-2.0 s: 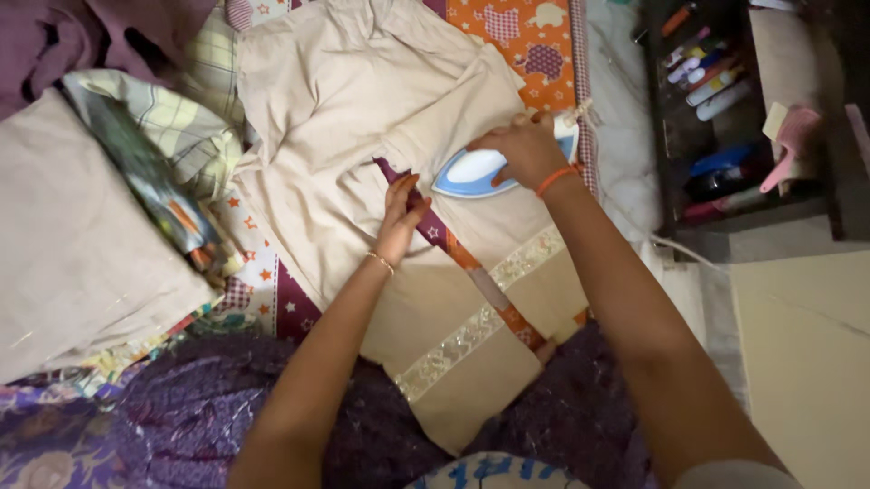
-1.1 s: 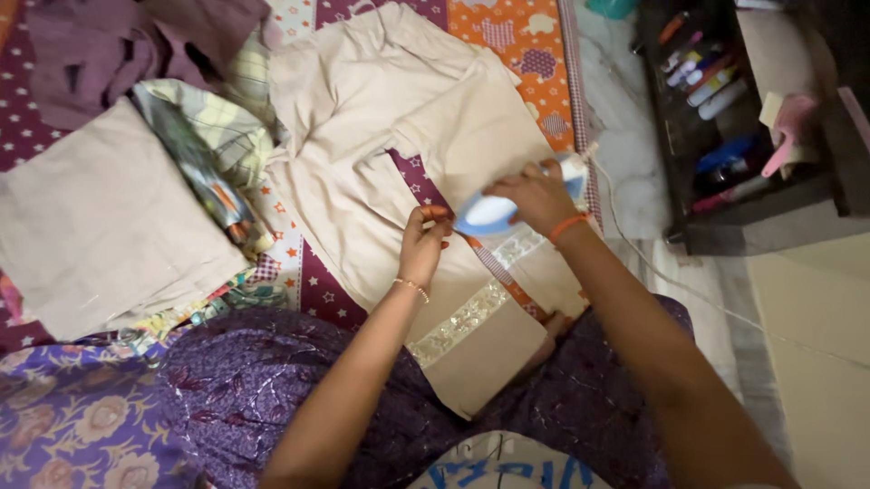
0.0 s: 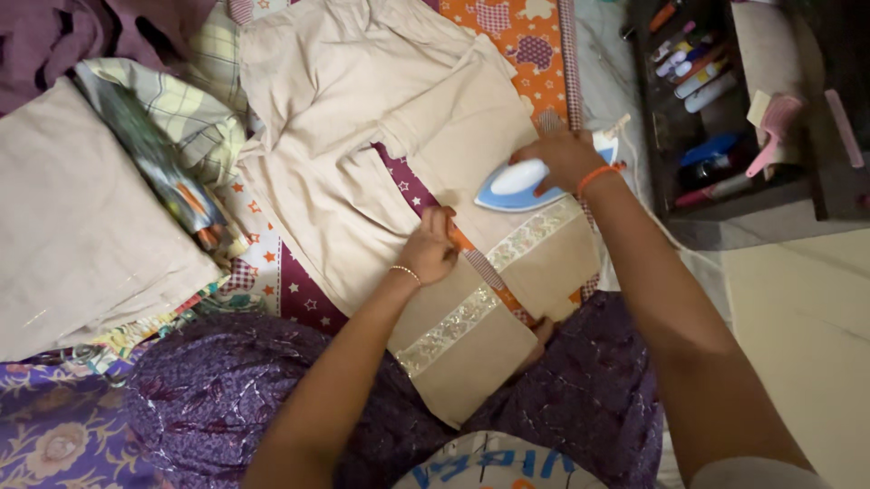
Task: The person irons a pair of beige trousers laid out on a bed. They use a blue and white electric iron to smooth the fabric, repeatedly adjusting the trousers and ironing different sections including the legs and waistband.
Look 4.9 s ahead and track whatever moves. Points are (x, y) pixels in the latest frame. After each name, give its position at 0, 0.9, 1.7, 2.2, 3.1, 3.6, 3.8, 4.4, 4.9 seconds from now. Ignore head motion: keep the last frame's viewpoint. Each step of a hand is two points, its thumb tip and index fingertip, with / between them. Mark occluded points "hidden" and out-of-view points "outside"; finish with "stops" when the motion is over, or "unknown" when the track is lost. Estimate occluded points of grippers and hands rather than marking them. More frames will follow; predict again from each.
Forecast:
blue and white electric iron: (546, 177) (576, 253) (578, 264) (579, 239) (573, 160) (553, 185) (536, 204) (527, 144) (532, 116)
left hand: (454, 252)/(454, 225) (469, 268)/(492, 248) (463, 268)/(486, 246) (468, 267)/(485, 247) (473, 277)/(501, 266) (474, 278)/(500, 270) (469, 279)/(502, 270) (472, 283)/(505, 271) (475, 287)/(505, 273)
right hand: (541, 199)/(515, 164) (576, 285)/(551, 250) (575, 284)/(550, 264) (572, 262)/(551, 232) (552, 175)/(554, 134) (536, 201)/(530, 157) (519, 220)/(507, 177) (509, 160)/(504, 116) (516, 136)/(512, 88)

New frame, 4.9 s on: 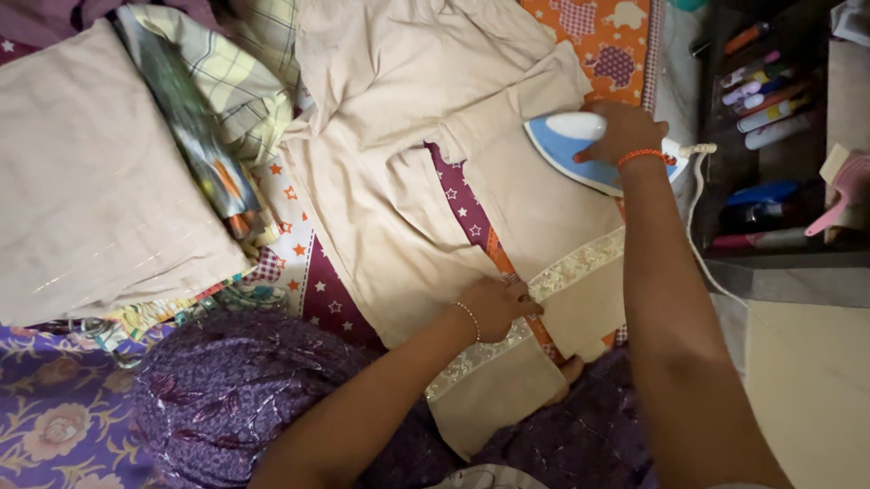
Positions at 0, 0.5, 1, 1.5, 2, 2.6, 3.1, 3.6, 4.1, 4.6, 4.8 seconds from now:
blue and white electric iron: (601, 149) (572, 226) (561, 227) (541, 161) (602, 264) (624, 296) (634, 179) outside (645, 22) stops
beige trousers: (453, 170) (453, 170) (453, 170) (453, 170) (453, 170) (453, 170) (453, 170) (453, 170) (453, 170) (461, 186) (470, 188)
left hand: (505, 320)/(539, 312) (506, 320)/(537, 310) (511, 327)/(531, 316) (512, 326)/(531, 320) (505, 259)/(517, 239) (510, 298)/(518, 264) (515, 302)/(530, 268) (521, 295)/(529, 293) (526, 297)/(536, 298) (569, 366)/(580, 361) (578, 382)/(590, 374)
right hand: (579, 166)/(586, 114) (560, 249)/(537, 208) (543, 244)/(526, 205) (528, 182)/(508, 139) (588, 290)/(563, 248) (601, 312)/(600, 269) (608, 193)/(618, 147) (682, 30)/outside (645, 98)/(697, 67) (627, 284)/(618, 282) (632, 284)/(619, 282)

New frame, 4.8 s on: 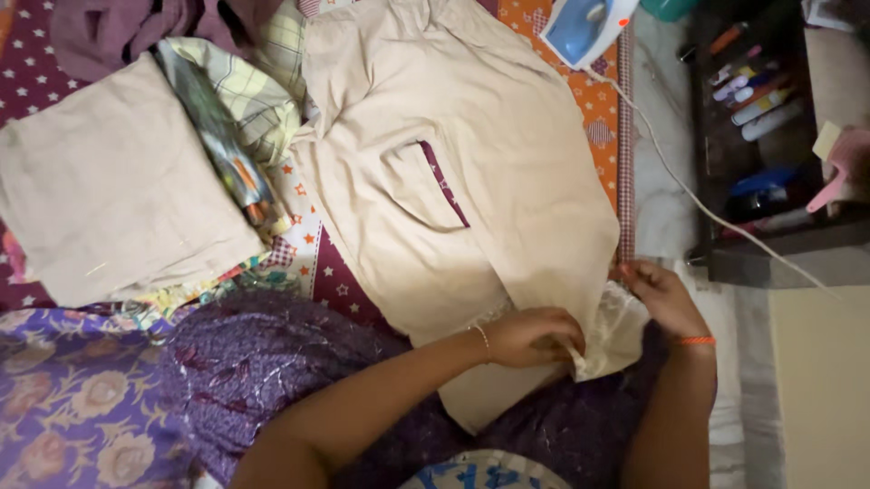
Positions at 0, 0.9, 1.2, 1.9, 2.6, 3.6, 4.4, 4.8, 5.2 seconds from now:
beige trousers: (455, 187) (427, 210) (426, 202) (410, 203) (547, 348) (675, 396) (489, 211) (490, 227) (503, 250)
left hand: (566, 358)/(577, 350) (464, 230)/(427, 197) (436, 232)/(431, 188) (478, 230)/(428, 195) (537, 460)/(593, 400) (579, 417)/(587, 401) (391, 230)/(365, 188) (359, 248)/(358, 239) (347, 291)/(352, 276)
right hand: (626, 272)/(616, 273) (439, 394)/(428, 367) (483, 320)/(476, 291) (456, 335)/(459, 299) (565, 307)/(545, 292) (667, 200)/(683, 159) (581, 275)/(603, 248) (613, 291)/(609, 258) (642, 338)/(645, 297)

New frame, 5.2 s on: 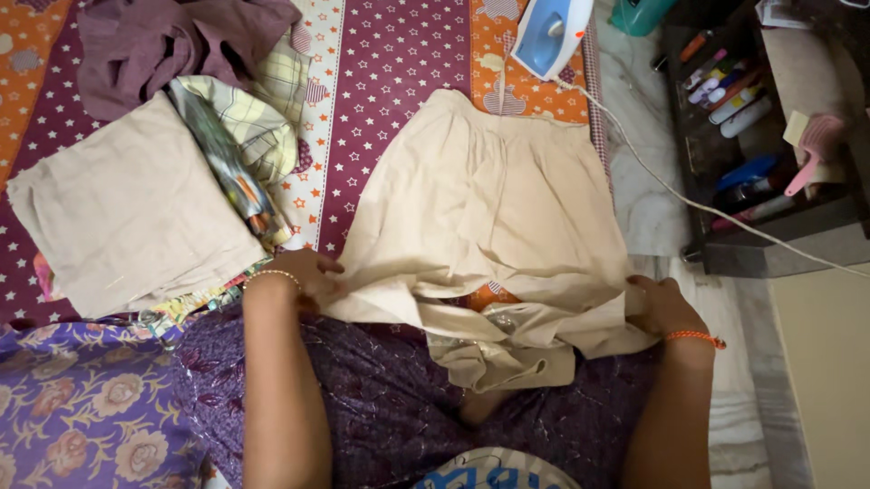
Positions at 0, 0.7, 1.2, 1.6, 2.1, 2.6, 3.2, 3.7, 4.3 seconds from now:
beige trousers: (483, 238) (477, 243) (473, 245) (470, 238) (461, 241) (462, 244) stops
left hand: (336, 283)/(341, 271) (389, 192)/(368, 166) (399, 155)/(404, 136) (359, 144)/(369, 117) (494, 229)/(517, 198) (478, 266)/(524, 249) (487, 331)/(512, 319) (483, 267)/(483, 222) (488, 266)/(479, 212)
right hand: (627, 317)/(628, 278) (504, 291)/(495, 290) (455, 238)/(456, 217) (450, 235)/(447, 212) (560, 208)/(586, 174) (580, 206)/(605, 194) (607, 206)/(613, 196) (518, 215)/(510, 191) (525, 202)/(527, 177)

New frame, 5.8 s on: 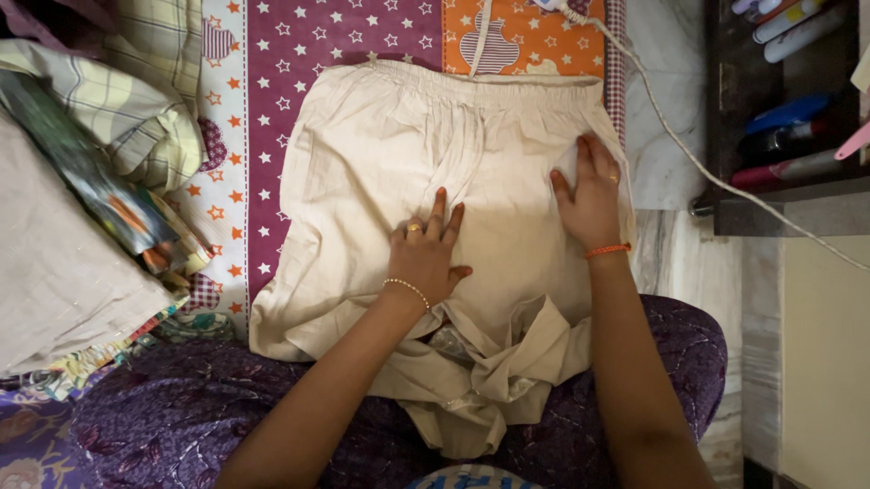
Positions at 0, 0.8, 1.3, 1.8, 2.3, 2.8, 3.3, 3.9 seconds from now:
blue and white electric iron: (549, 3) (549, 3) (549, 3) (549, 3) (549, 3) (549, 3) (549, 3) (615, 20)
left hand: (471, 272)/(457, 205) (472, 271)/(458, 203) (472, 272)/(458, 203) (457, 262)/(457, 207) (458, 246)/(456, 208) (459, 255)/(468, 201) (471, 261)/(469, 197) (477, 276)/(474, 194)
right hand: (554, 173)/(581, 138) (528, 181)/(544, 138) (483, 217)/(483, 178) (515, 255)/(522, 235) (518, 236)/(517, 222) (545, 160)/(560, 124) (592, 38)/(643, 4) (620, 8)/outside

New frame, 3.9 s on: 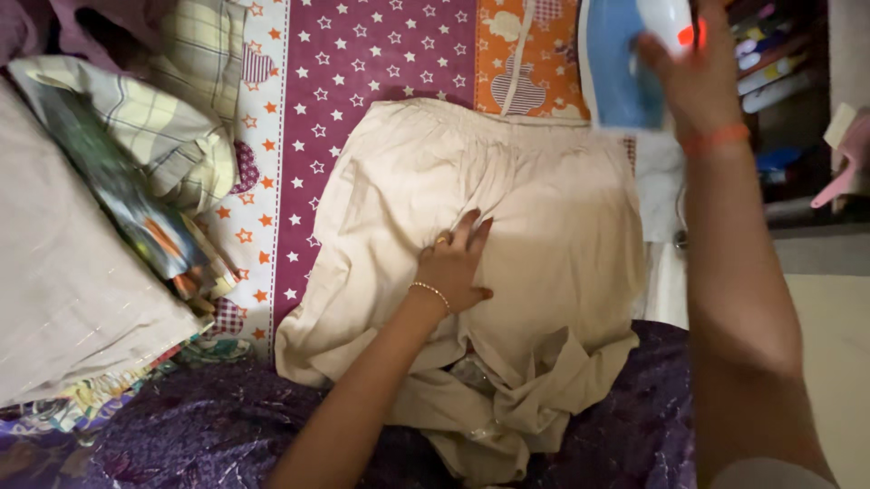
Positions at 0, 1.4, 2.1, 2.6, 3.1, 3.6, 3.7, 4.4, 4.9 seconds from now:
blue and white electric iron: (636, 57) (587, 182) (599, 277) (595, 315) (601, 191) (611, 215) (609, 245) (590, 330) (559, 218)
beige trousers: (469, 272) (469, 272) (469, 272) (463, 267) (471, 248) (478, 259) stops
left hand: (490, 299)/(487, 218) (475, 303)/(475, 214) (478, 303)/(474, 227) (521, 389)/(546, 344) (541, 400)/(573, 371) (539, 415)/(580, 397) (538, 412)/(575, 397) (522, 407)/(548, 392) (533, 390)/(556, 382)
right hand: (639, 46)/outside (551, 197)/(552, 147) (565, 287)/(559, 241) (566, 323)/(553, 282) (575, 209)/(572, 158) (588, 235)/(579, 186) (584, 262)/(576, 212) (561, 342)/(546, 305) (534, 232)/(530, 186)

